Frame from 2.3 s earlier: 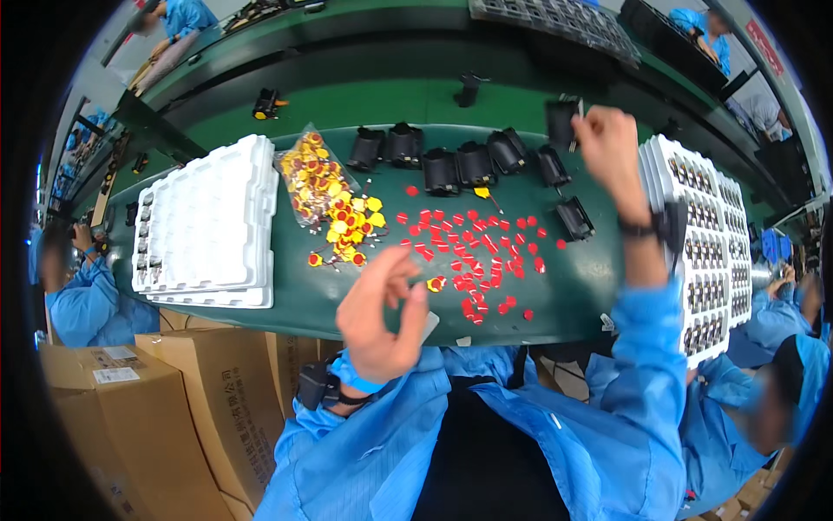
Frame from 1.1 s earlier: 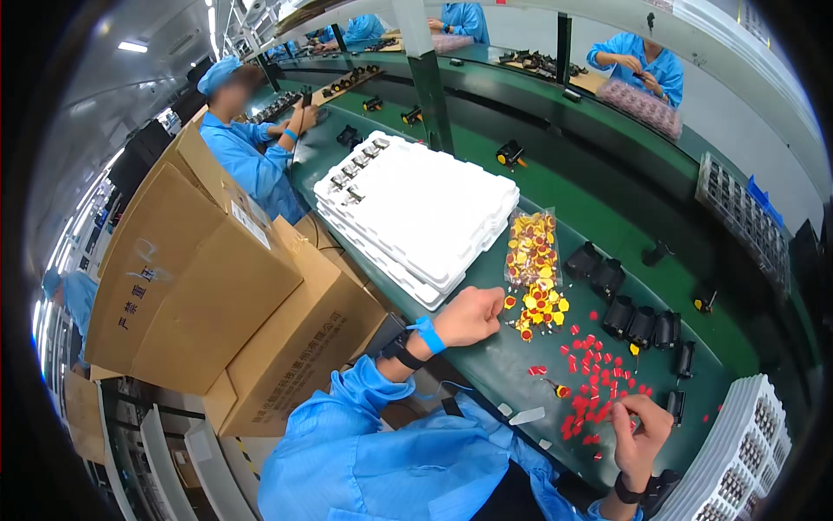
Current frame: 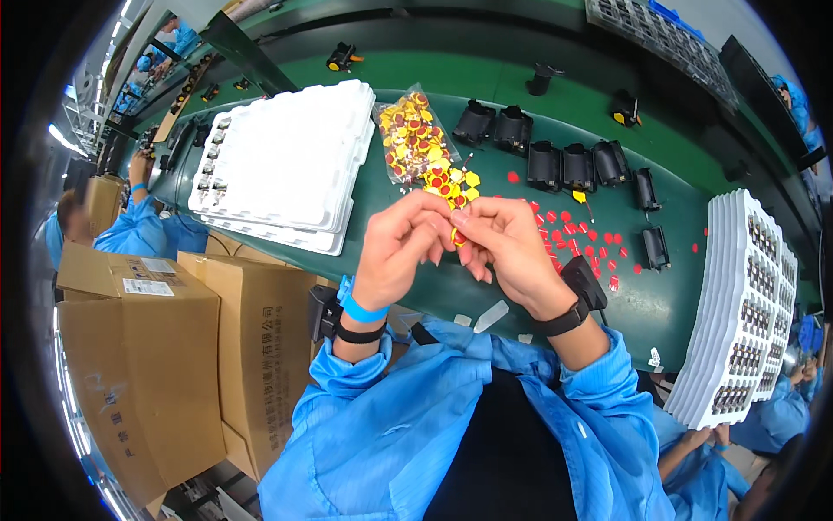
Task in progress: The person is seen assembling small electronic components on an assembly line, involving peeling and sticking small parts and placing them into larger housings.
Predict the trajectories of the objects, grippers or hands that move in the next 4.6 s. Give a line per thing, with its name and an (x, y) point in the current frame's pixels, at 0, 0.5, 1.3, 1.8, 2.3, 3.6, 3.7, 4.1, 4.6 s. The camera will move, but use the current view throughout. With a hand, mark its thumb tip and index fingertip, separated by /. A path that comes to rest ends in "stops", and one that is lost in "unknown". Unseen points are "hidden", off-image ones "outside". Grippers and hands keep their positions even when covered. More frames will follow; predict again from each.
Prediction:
black plastic housing: (541, 79) (541, 79) (541, 79) (541, 79) (492, 65) (582, 268) (585, 291) (579, 294) (580, 308)
small yellow wired disc: (457, 236) (544, 263) (589, 350) (647, 322) (626, 317) (580, 296) (585, 307) (575, 316) (572, 339)
left hand: (435, 221)/(450, 214) (531, 253)/(537, 272) (578, 357)/(582, 354) (600, 237)/(590, 227) (503, 76)/(482, 66) (575, 315)/(585, 284) (582, 324)/(591, 295) (569, 311)/(581, 290) (572, 334)/(581, 323)
right hand: (457, 217)/(455, 236) (542, 261)/(546, 246) (599, 348)/(586, 354) (654, 326)/(642, 331) (637, 321)/(627, 323) (587, 291)/(614, 250) (581, 307)/(611, 243) (577, 314)/(596, 261) (571, 338)/(595, 292)

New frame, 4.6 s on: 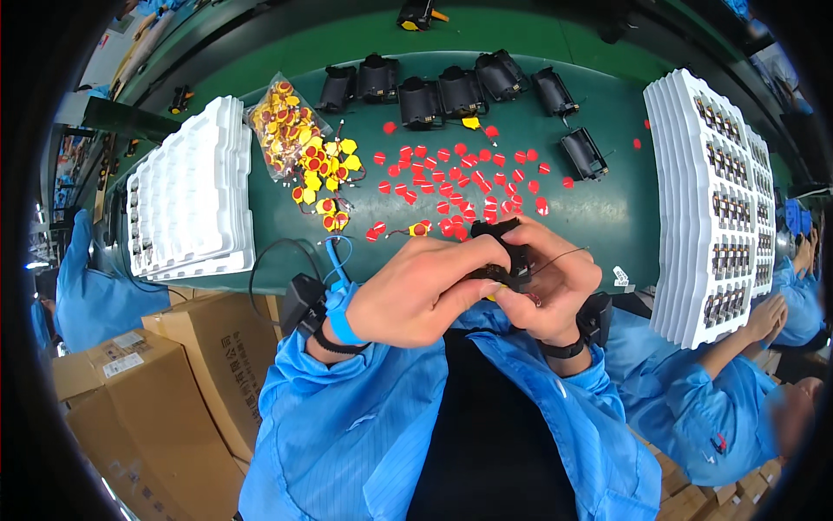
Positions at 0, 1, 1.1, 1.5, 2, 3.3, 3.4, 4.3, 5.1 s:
black plastic housing: (500, 254) (570, 227) (570, 227) (570, 227) (570, 227) (522, 258) (521, 258) (531, 284) (519, 260)
black and metal printer mechanism: hidden (163, 239) (158, 253) (352, 272) (588, 292) (553, 259) (553, 259) (564, 288) (542, 254)
left hand: (488, 291)/(496, 275) (160, 248)/(164, 238) (153, 258)/(153, 247) (336, 283)/(350, 257) (533, 280)/(564, 246) (500, 282)/(527, 217) (503, 284)/(530, 214) (510, 316)/(540, 240) (500, 294)/(518, 205)
right hand: (492, 293)/(509, 232) (589, 252)/(591, 212) (603, 256)/(610, 225) (459, 335)/(440, 264) (569, 324)/(605, 267) (544, 300)/(553, 241) (542, 302)/(553, 243) (557, 327)/(563, 265) (552, 286)/(570, 220)

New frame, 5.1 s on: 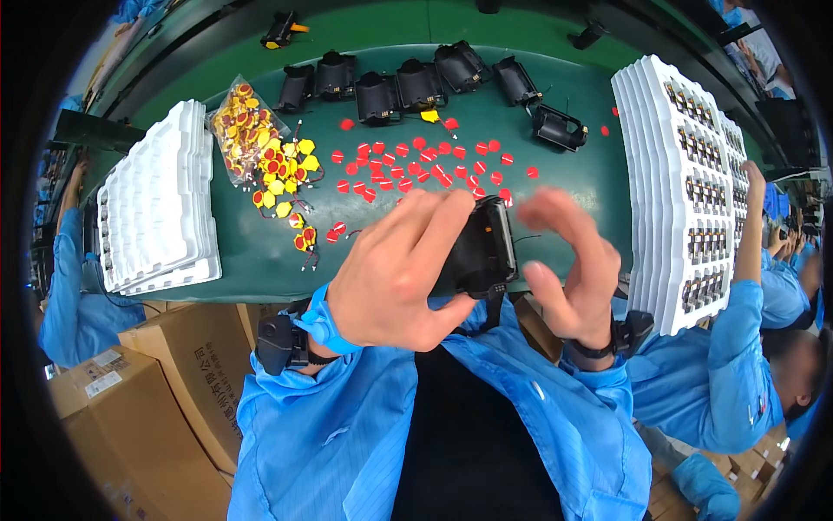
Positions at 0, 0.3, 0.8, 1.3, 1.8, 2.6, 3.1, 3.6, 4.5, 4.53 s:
black plastic housing: (479, 247) (474, 237) (464, 248) (466, 244) (361, 209) (296, 21) stops
small yellow wired disc: hidden hidden hidden hidden hidden hidden hidden (382, 280) (457, 254) (462, 254)
black and metal printer mechanism: (502, 240) (504, 219) (501, 242) (496, 236) (391, 187) hidden hidden hidden hidden hidden
left hand: (462, 285)/(472, 190) (481, 252)/(482, 190) (476, 248)/(472, 205) (466, 248)/(466, 218) (381, 238)/(364, 162) (99, 246)/(101, 247) (273, 206)/(260, 196) (372, 289)/(372, 274) (447, 272)/(450, 261) (449, 272)/(452, 260)
right hand: (516, 273)/(531, 202) (500, 241)/(500, 212) (496, 257)/(505, 212) (490, 255)/(496, 237) (390, 202)/(415, 194) outside (486, 252)/(487, 246) (389, 260)/(388, 284) (471, 229)/(458, 266) (476, 232)/(465, 269)

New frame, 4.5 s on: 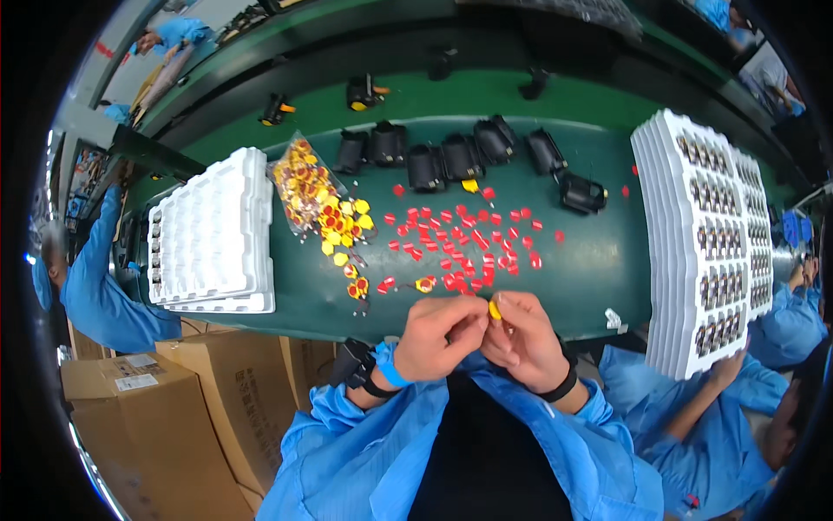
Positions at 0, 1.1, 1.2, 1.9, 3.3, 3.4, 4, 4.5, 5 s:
black plastic housing: (441, 63) (438, 73) (448, 82) (481, 240) (501, 267) (509, 277) (557, 283) stops
small yellow wired disc: (495, 310) (563, 284) (562, 282) (488, 271) (483, 292) hidden hidden hidden hidden
left hand: (483, 325)/(486, 315) (446, 98)/(435, 88) (456, 105)/(445, 95) (477, 287)/(484, 255) (492, 301)/(485, 292) (500, 335)/(499, 310) (197, 226)/(186, 230) (177, 234)/(168, 230) (163, 224)/(160, 218)
right hand: (507, 291)/(497, 323) (570, 283)/(562, 292) (569, 280)/(561, 290) (495, 278)/(507, 282) (493, 307)/(506, 249) (503, 321)/(513, 274) (588, 296)/(596, 251) (599, 269)/(600, 243) (608, 289)/(610, 267)

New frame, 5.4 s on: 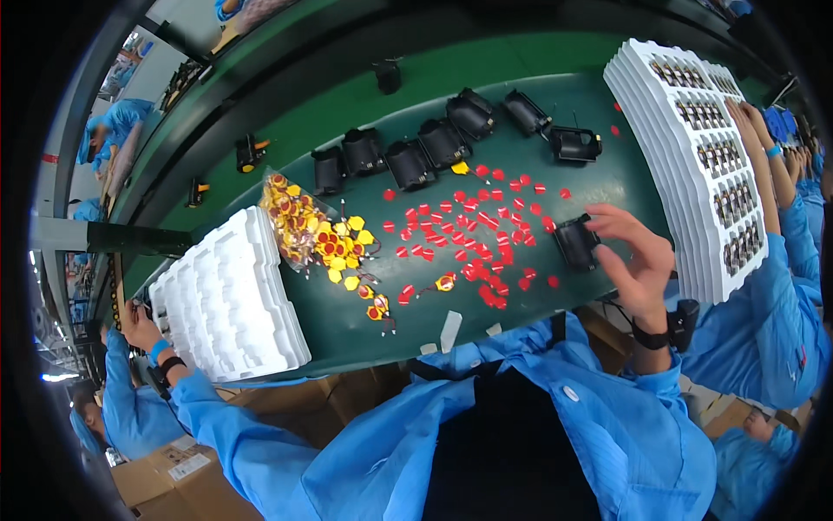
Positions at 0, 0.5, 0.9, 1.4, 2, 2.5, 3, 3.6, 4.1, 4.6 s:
black plastic housing: (578, 242) (578, 242) (578, 242) (578, 242) (607, 275) (583, 264) (588, 286) (578, 284) (575, 285) (568, 296)
black and metal printer mechanism: (135, 313) (483, 340) (580, 305) (614, 288) (632, 247) (653, 233) (603, 266) (606, 274) (605, 271) (588, 283)
left hand: (139, 306)/(130, 299) (467, 357)/(472, 342) (555, 309)/(576, 291) (595, 299)/(612, 279) (609, 312)/(610, 230) (567, 297)/(568, 220) (567, 324)/(578, 242) (571, 324)/(570, 235) (571, 328)/(563, 239) (572, 333)/(567, 252)
right hand: (604, 251)/(604, 234) (513, 358)/(491, 300) (583, 342)/(573, 250) (605, 318)/(612, 261) (642, 285)/(638, 225) (654, 288)/(665, 224) (602, 320)/(598, 244) (604, 327)/(598, 262) (605, 319)/(598, 260) (582, 349)/(575, 285)

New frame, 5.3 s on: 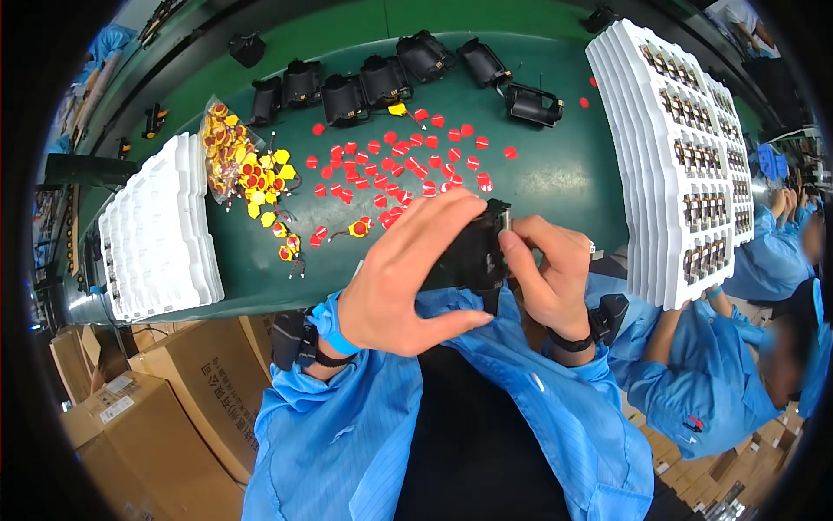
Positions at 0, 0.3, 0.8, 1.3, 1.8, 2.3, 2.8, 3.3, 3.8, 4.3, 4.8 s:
black plastic housing: (474, 250) (467, 244) (467, 248) outside outside stops
black and metal printer mechanism: (502, 229) (501, 230) (497, 235) outside hidden hidden hidden hidden hidden hidden hidden
left hand: (471, 297)/(476, 204) (470, 242)/(462, 199) (472, 253)/(468, 216) (336, 277)/(330, 264) (200, 249)/(171, 240) (102, 250)/(95, 254) (255, 213)/(243, 219) (259, 219)/(254, 222) (241, 213)/(238, 211) (246, 233)/(228, 239) (376, 270)/(362, 252)
right hand: (504, 240)/(511, 243) (504, 242)/(502, 244) (486, 249)/(493, 244) outside/(570, 2) outside (502, 162)/(503, 164) (507, 198)/(506, 199) (471, 204)/(471, 204) (420, 256)/(423, 248) (438, 253)/(439, 249) (379, 279)/(389, 270)

